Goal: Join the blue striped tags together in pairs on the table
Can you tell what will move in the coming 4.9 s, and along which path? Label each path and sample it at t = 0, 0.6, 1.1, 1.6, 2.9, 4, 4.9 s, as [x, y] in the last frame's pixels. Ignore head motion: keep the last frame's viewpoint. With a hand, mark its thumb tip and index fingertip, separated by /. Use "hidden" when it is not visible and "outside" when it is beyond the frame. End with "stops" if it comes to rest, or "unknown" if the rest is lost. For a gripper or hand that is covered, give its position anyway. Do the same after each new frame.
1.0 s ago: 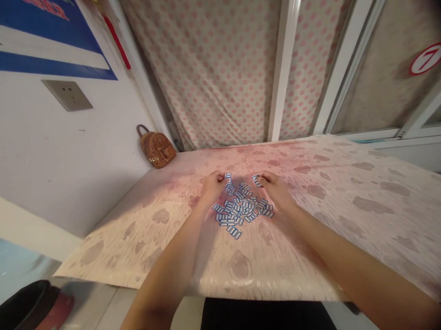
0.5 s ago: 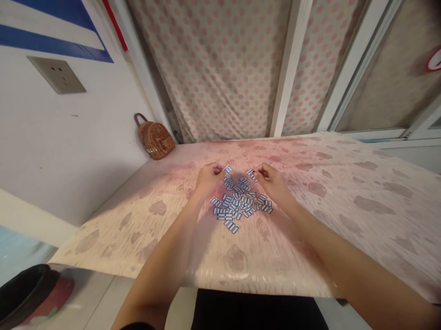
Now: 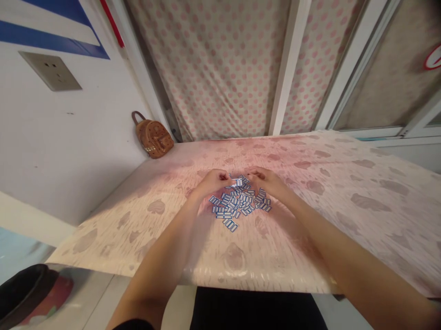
stack of blue striped tags: [238, 182] [263, 163] [249, 167] [244, 169] [245, 171] [237, 171] [238, 172]
left hand: [236, 182]/[229, 185] [245, 180]/[239, 179] [233, 168]/[231, 172] [238, 170]/[238, 173] [239, 172]/[240, 174] [231, 171]/[233, 172] [230, 171]/[233, 172]
right hand: [250, 179]/[248, 179] [269, 164]/[268, 169] [257, 168]/[258, 174] [254, 171]/[255, 173] [252, 172]/[255, 176] [257, 175]/[254, 173] [252, 172]/[249, 176]

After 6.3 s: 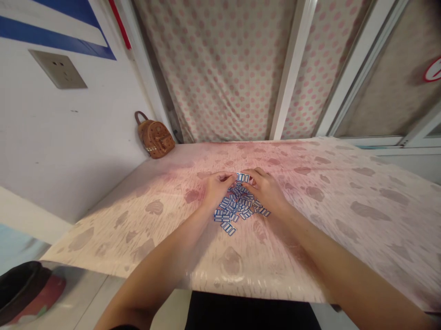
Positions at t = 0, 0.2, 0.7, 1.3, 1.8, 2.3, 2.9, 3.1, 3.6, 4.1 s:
stack of blue striped tags: [243, 177] [243, 177] [226, 169] [229, 170] [243, 174] stops
left hand: [236, 176]/[237, 177] [235, 175]/[237, 177] [220, 169]/[223, 169] [222, 171]/[226, 171] [236, 172]/[237, 173] stops
right hand: [245, 183]/[240, 174] [244, 182]/[241, 173] [242, 183]/[241, 180] [255, 172]/[253, 174] [250, 172]/[254, 176] [250, 173]/[255, 176] [250, 173]/[256, 177] [250, 173]/[255, 177] [246, 177]/[250, 166] [245, 178]/[244, 171]

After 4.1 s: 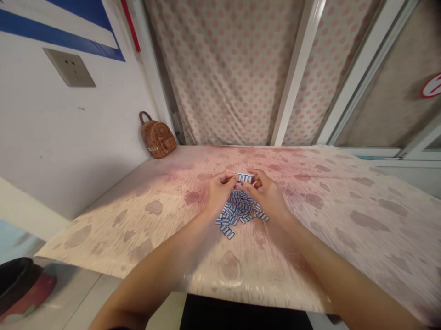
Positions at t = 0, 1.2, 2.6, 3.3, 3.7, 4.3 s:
stack of blue striped tags: [245, 178] [233, 174] [245, 181] stops
left hand: [239, 176]/[241, 178] [226, 174]/[229, 175] [241, 180]/[241, 182] stops
right hand: [247, 181]/[246, 175] [245, 196]/[248, 196] [252, 181]/[255, 186] [248, 185]/[242, 177] [253, 179]/[252, 188] [250, 180]/[250, 190]

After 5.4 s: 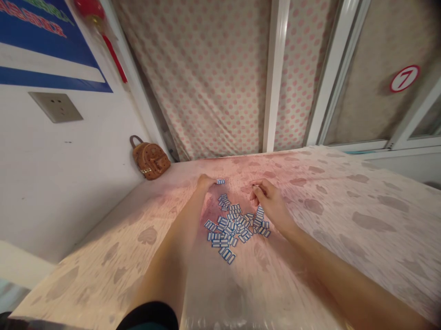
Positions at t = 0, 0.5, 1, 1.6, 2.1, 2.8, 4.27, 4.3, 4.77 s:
stack of blue striped tags: hidden hidden hidden hidden [250, 189] [241, 197] stops
right hand: [254, 186]/[251, 186] [257, 183]/[254, 183] [257, 185]/[253, 185] [251, 197]/[245, 196] [255, 192]/[255, 195] [248, 194]/[251, 196] [248, 194]/[251, 197] [248, 194]/[251, 197] [245, 200]/[237, 188]

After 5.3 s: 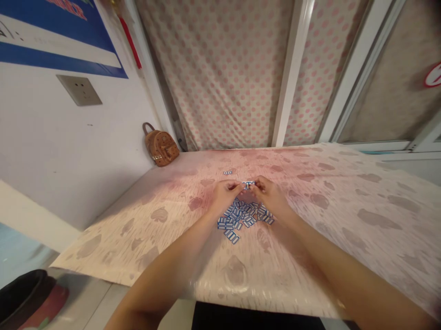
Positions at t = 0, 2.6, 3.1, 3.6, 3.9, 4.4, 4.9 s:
stack of blue striped tags: [248, 185] [263, 176] [259, 178] [248, 184] stops
left hand: [247, 184]/[246, 189] [261, 175]/[264, 175] [244, 210]/[246, 206] [244, 193]/[240, 196] [243, 187]/[240, 190] [244, 182]/[245, 185] [248, 186]/[247, 189]
right hand: [251, 187]/[251, 188] [265, 178]/[265, 181] [262, 179]/[263, 183] [251, 186]/[254, 188] stops

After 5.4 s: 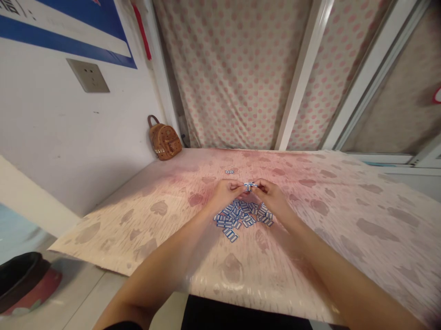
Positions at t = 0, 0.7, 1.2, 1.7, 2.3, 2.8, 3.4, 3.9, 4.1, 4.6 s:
stack of blue striped tags: [249, 186] [248, 186] [249, 186] [251, 186] [246, 183] [239, 180] [245, 187] stops
left hand: [250, 187]/[249, 191] [244, 187]/[245, 189] [247, 186]/[247, 189] [247, 186]/[249, 189] [241, 182]/[242, 184] [234, 180]/[236, 181] [242, 185]/[243, 187] [245, 188]/[246, 189] [246, 187]/[247, 189] [243, 186]/[244, 187]
right hand: [252, 187]/[252, 191] [250, 191]/[243, 180] [251, 191]/[243, 182] [249, 190]/[245, 182] [252, 189]/[250, 192] [248, 201]/[247, 200] [254, 190]/[249, 192] [254, 189]/[257, 194] [253, 189]/[258, 195] [250, 193]/[246, 181]

